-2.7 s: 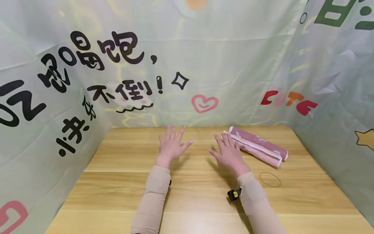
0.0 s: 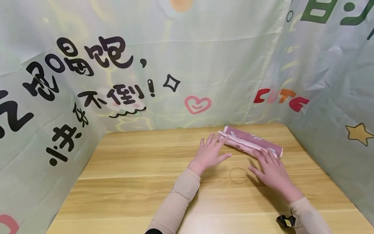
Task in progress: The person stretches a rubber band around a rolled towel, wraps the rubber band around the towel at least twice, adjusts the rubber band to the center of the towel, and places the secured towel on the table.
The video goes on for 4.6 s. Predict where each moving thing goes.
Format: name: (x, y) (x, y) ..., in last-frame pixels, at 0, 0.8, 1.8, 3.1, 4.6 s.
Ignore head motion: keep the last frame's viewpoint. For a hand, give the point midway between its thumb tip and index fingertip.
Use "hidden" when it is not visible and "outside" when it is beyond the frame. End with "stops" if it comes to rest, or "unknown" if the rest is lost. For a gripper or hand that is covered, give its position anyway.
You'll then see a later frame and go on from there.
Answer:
light pink rolled towel: (247, 148) (247, 148) (247, 147) (245, 149) (234, 150)
left hand: (233, 146) (251, 146) (261, 149) (260, 154) (250, 153)
right hand: (255, 159) (278, 160) (274, 174) (278, 179) (279, 172)

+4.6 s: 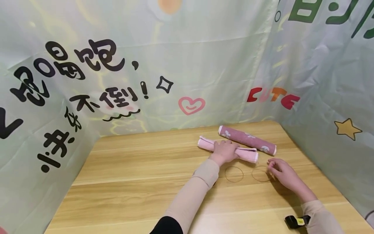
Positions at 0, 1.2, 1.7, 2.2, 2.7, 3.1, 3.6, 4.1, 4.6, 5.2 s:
light pink rolled towel: (228, 150) (209, 147) (200, 149) (193, 150) (187, 148) (184, 148) (184, 149) (186, 152) (189, 153) (189, 153)
thin tan rubber band: (262, 174) (255, 160) (247, 153) (238, 150) (231, 145) (220, 144) (214, 143) (210, 144) (204, 148) (204, 147)
left hand: (244, 152) (224, 145) (214, 146) (206, 146) (199, 144) (196, 144) (196, 144) (200, 147) (204, 150) (203, 147)
right hand: (273, 169) (263, 153) (253, 147) (244, 145) (239, 138) (230, 135) (216, 139) (209, 142) (206, 146) (207, 148)

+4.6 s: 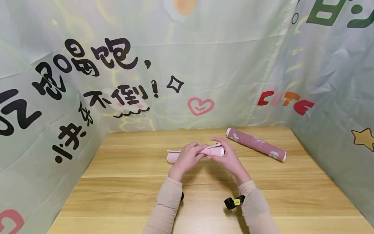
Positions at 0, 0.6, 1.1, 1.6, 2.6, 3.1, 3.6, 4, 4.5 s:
light pink rolled towel: (196, 153) (196, 153) (197, 153) (195, 152) (186, 153) (178, 150) (181, 150) (181, 151) (186, 152)
thin tan rubber band: (212, 150) (211, 149) (210, 147) (206, 146) (200, 148) (197, 148) (201, 141) (200, 145) (203, 145)
left hand: (211, 151) (210, 149) (209, 146) (208, 143) (199, 141) (189, 136) (192, 136) (195, 138) (202, 146)
right hand: (214, 148) (214, 149) (213, 149) (210, 148) (202, 158) (214, 157) (223, 142) (213, 143) (211, 144)

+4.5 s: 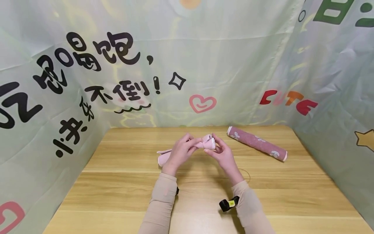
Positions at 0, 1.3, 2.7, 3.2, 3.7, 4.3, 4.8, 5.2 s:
light pink rolled towel: (187, 150) (192, 151) (190, 146) (192, 146) (197, 148) (182, 147) (183, 153) (187, 157)
thin tan rubber band: (204, 143) (208, 148) (202, 140) (201, 136) (200, 136) (175, 132) (169, 136) (174, 141)
left hand: (204, 144) (207, 147) (202, 141) (201, 137) (199, 135) (173, 128) (170, 133) (174, 139)
right hand: (212, 142) (210, 150) (216, 144) (214, 144) (211, 145) (209, 146) (199, 148) (187, 147)

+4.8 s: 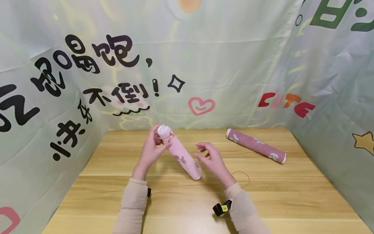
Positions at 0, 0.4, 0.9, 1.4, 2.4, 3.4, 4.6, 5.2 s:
light pink rolled towel: (182, 155) (186, 160) (195, 158) (196, 158) (198, 162) (198, 162) (197, 172) (198, 166)
thin tan rubber band: (168, 138) (173, 144) (178, 148) (179, 150) (179, 154) (182, 158) (185, 159) (184, 155)
left hand: (169, 135) (173, 141) (175, 146) (176, 147) (179, 152) (177, 150) (183, 147) (181, 144)
right hand: (198, 151) (186, 149) (189, 152) (190, 152) (182, 158) (186, 162) (190, 157) (188, 156)

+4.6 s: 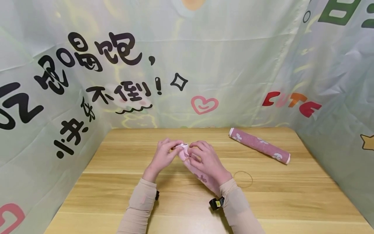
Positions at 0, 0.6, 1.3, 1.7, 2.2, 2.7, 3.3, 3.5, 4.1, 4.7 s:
light pink rolled towel: (200, 172) (200, 166) (204, 163) (204, 158) (206, 159) (201, 169) (197, 167) (198, 165) (201, 162) (197, 165)
left hand: (186, 147) (183, 144) (184, 146) (183, 145) (190, 147) (187, 149) (178, 145) (179, 146) (184, 150) (179, 146)
right hand: (192, 157) (191, 155) (196, 159) (200, 157) (197, 154) (196, 160) (192, 166) (194, 163) (199, 156) (197, 160)

